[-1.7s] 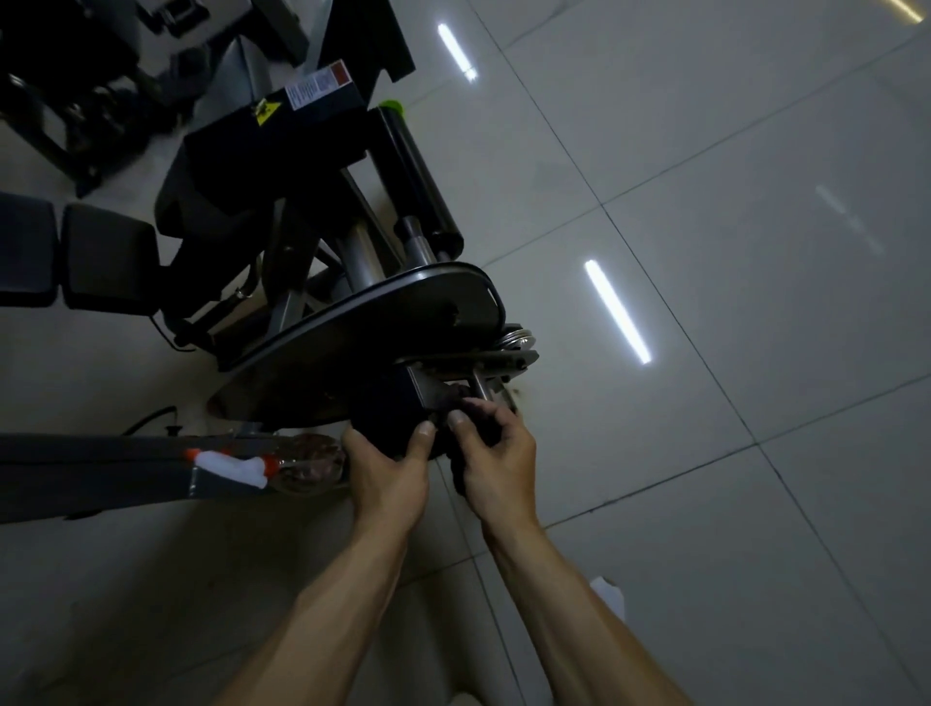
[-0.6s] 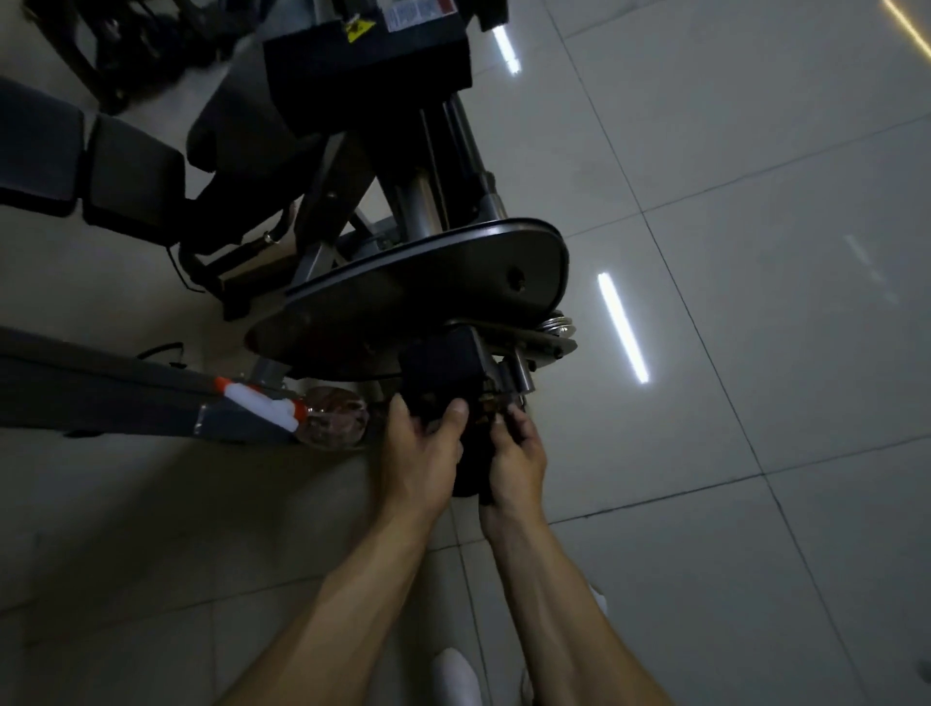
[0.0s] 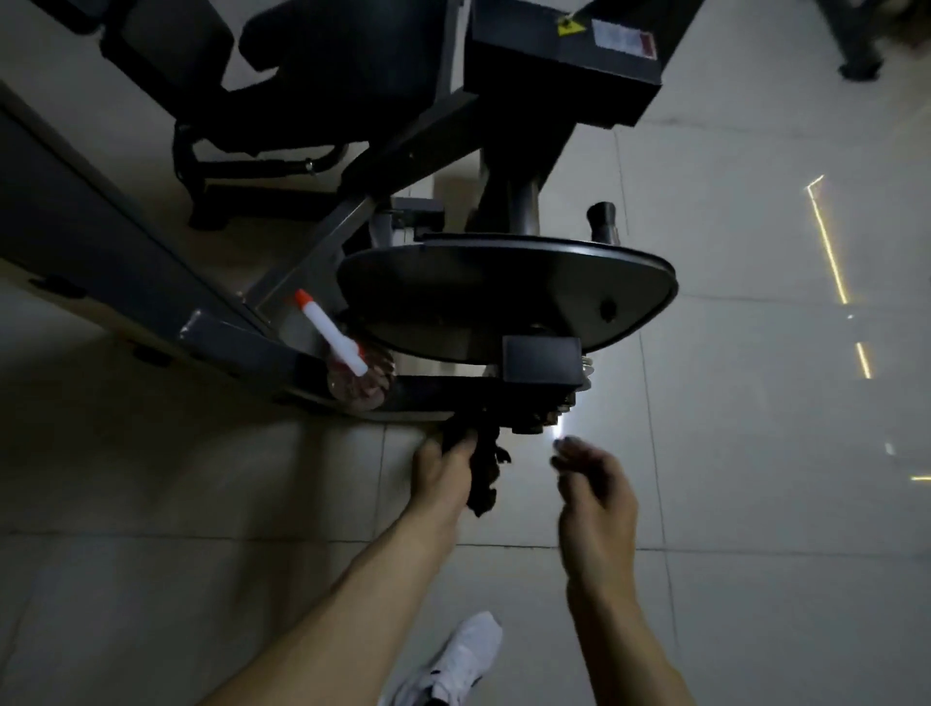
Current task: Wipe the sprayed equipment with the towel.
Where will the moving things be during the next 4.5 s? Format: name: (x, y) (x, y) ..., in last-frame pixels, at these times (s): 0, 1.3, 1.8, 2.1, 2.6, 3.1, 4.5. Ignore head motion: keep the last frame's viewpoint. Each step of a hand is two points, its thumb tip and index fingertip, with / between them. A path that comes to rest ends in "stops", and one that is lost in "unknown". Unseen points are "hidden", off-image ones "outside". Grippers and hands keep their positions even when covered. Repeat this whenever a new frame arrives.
dark towel: (482, 463) (534, 429) (594, 453) (603, 442) (556, 432) (562, 432) (539, 457)
left hand: (476, 439)/(489, 447) (524, 419)/(538, 434) (595, 454)/(593, 417) (505, 417)/(500, 381) (513, 350)/(501, 369) (512, 353)/(507, 384) (514, 359)/(510, 404)
right hand: (568, 474)/(559, 440) (577, 488)/(569, 455) (612, 455)/(573, 426) (578, 426)/(603, 410) (538, 415)/(552, 397) (542, 413)/(550, 398) (573, 408)/(554, 414)

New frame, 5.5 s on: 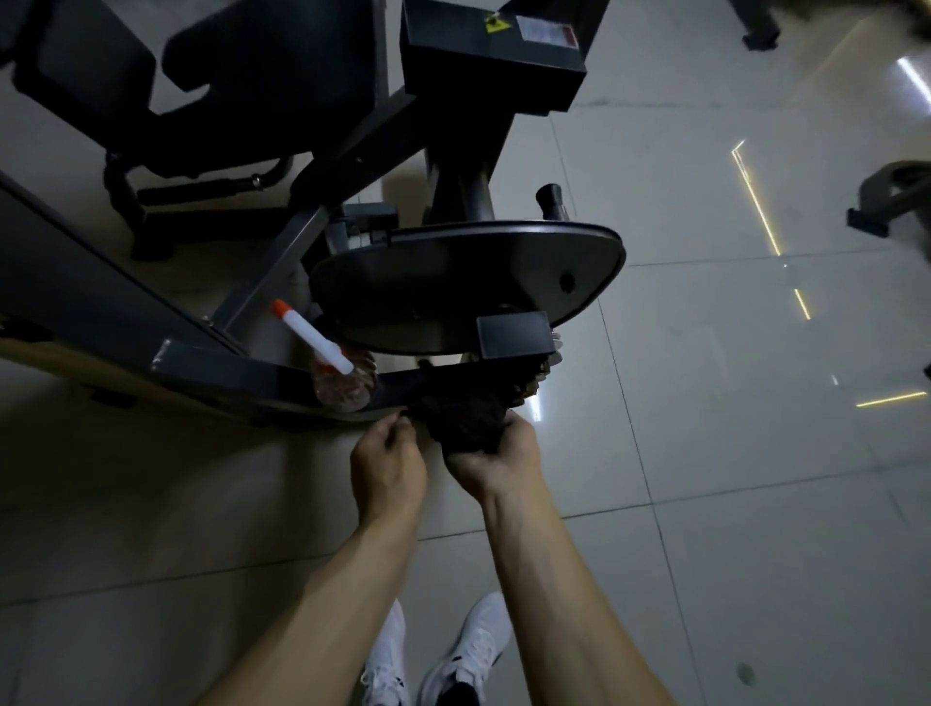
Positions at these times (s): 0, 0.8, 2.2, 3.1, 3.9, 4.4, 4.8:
dark towel: (465, 418) (519, 428) (501, 441) (507, 449) (494, 414) (561, 427) (521, 424)
left hand: (399, 421)/(407, 409) (486, 342)/(475, 398) (496, 386)/(484, 386) (481, 411)/(489, 414) (491, 389)/(493, 390) (565, 416)/(557, 391) (476, 400)/(452, 375)
right hand: (472, 423)/(491, 423) (542, 384)/(531, 388) (516, 404)/(506, 399) (555, 409)/(541, 391) (547, 405)/(533, 386) (560, 425)/(529, 423) (518, 392)/(526, 393)

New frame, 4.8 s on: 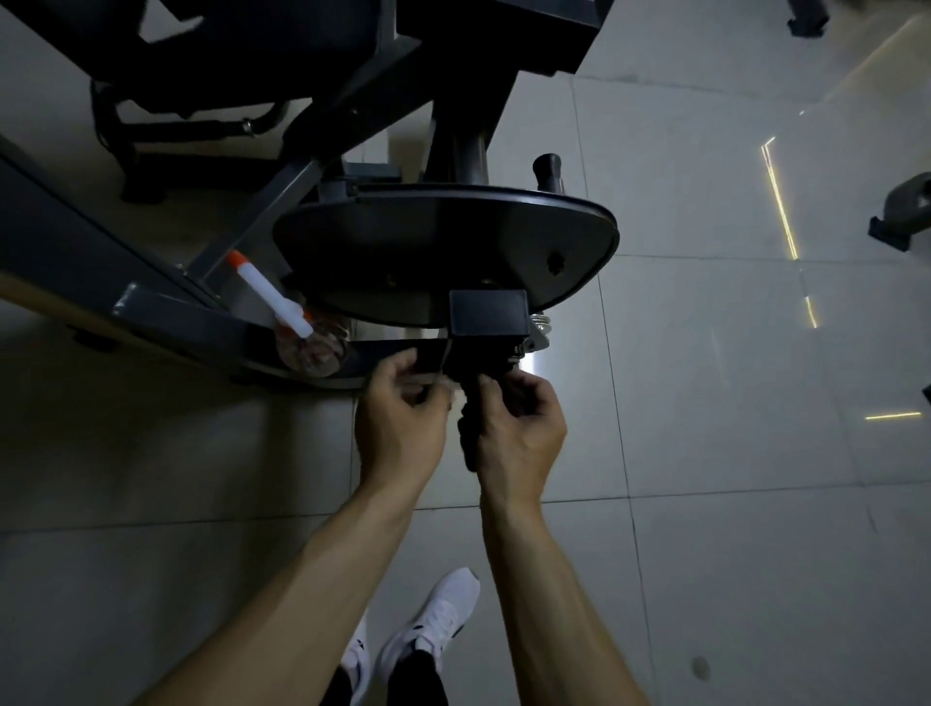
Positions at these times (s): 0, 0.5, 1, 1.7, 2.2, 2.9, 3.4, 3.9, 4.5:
dark towel: (487, 408) (471, 410) (490, 410) (462, 425) (459, 427) (447, 447) (466, 423) (454, 416) (430, 433)
left hand: (443, 378)/(422, 350) (452, 362)/(469, 346) (458, 368)/(472, 361) (469, 361)/(466, 359) (469, 360)/(464, 357) (443, 360)/(460, 361) (469, 328)/(430, 380) (470, 327)/(446, 378) (463, 328)/(454, 374)
right hand: (487, 373)/(497, 375) (486, 378)/(492, 375) (514, 376)/(511, 381) (491, 390)/(494, 388) (488, 399)/(490, 388) (450, 401)/(444, 401) (498, 382)/(498, 382) (438, 407)/(440, 401) (450, 396)/(454, 389)

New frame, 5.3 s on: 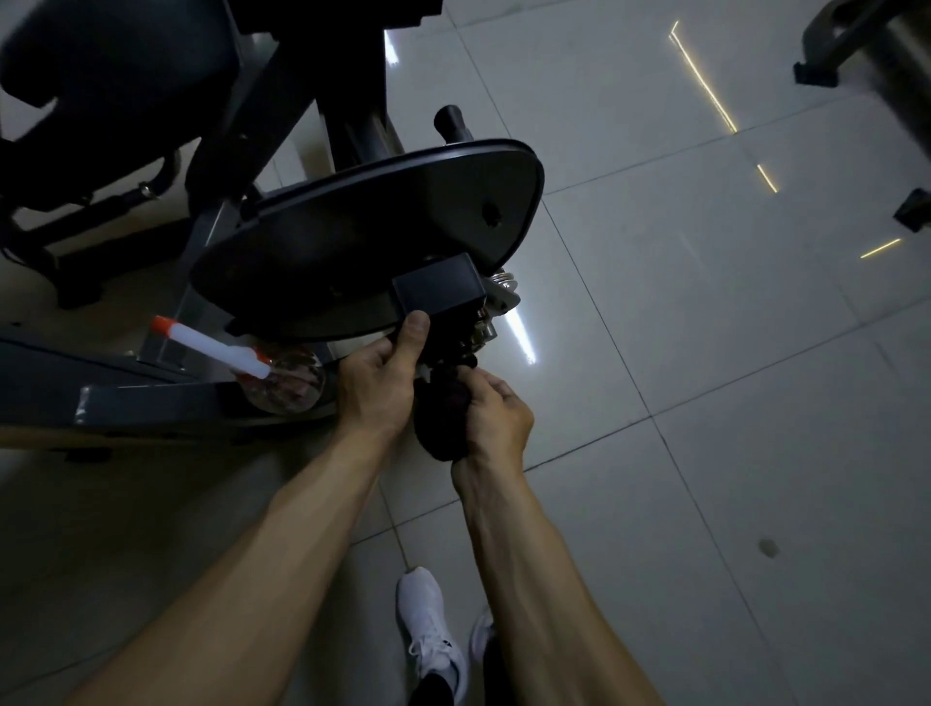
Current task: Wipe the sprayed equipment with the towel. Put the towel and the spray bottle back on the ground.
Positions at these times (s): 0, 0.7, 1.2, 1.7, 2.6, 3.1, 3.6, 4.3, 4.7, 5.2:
dark towel: (442, 416) (465, 373) (467, 379) (448, 398) (486, 338) (486, 332) (552, 292) outside outside outside
clear spray bottle with white and orange head: (262, 371) (262, 371) (262, 371) (262, 371) (262, 371) (262, 371) (208, 358) outside outside outside
left hand: (420, 314)/(402, 376) (427, 381)/(451, 386) (449, 382)/(463, 369) (416, 384)/(412, 378) (418, 394)/(433, 372) (246, 306)/(176, 362) (174, 315)/(196, 340) outside outside outside
right hand: (461, 377)/(461, 380) (467, 360)/(494, 320) (481, 351)/(473, 326) (450, 394)/(439, 377) (490, 370)/(481, 348) (489, 315)/(467, 315) (569, 270)/(509, 251) outside outside outside

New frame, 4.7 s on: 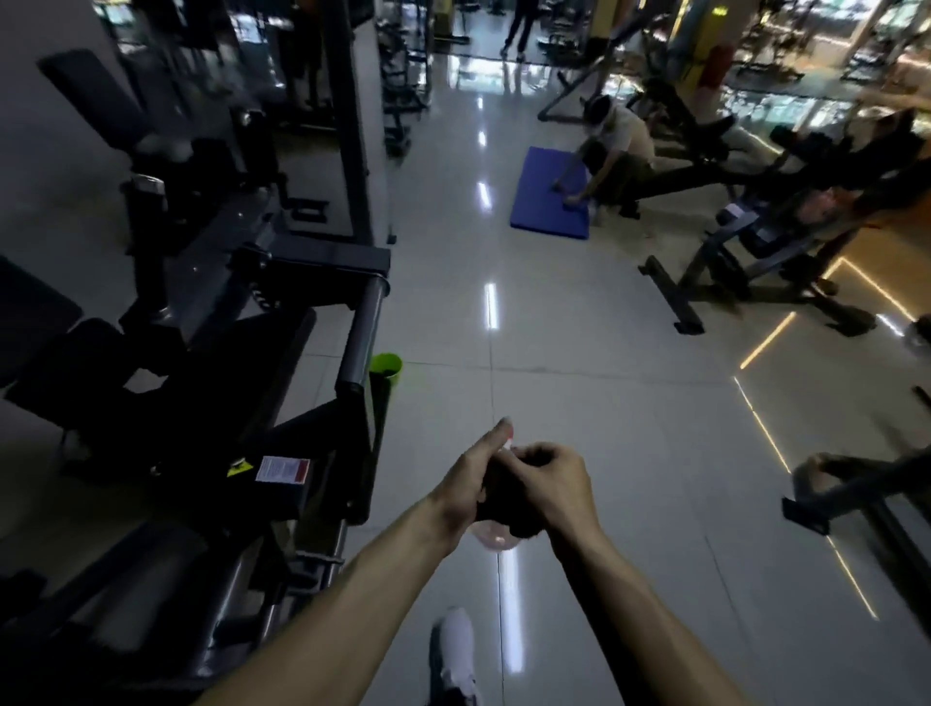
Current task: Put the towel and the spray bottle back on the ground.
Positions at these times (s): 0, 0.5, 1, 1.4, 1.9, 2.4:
dark towel: (509, 495) (489, 283) (456, 202) (367, 192) (366, 226) (364, 256)
clear spray bottle with white and orange head: (496, 517) (451, 279) (434, 206) (349, 195) (281, 229) (338, 269)
left hand: (512, 427)/(539, 481) (493, 271)/(486, 253) (466, 198)/(444, 179) (362, 189)/(355, 186) unknown
right hand: (494, 444)/(506, 476) (494, 261)/(474, 281) (449, 186)/(436, 210) (357, 179)/(348, 187) (293, 207)/(295, 208) (338, 244)/(344, 250)

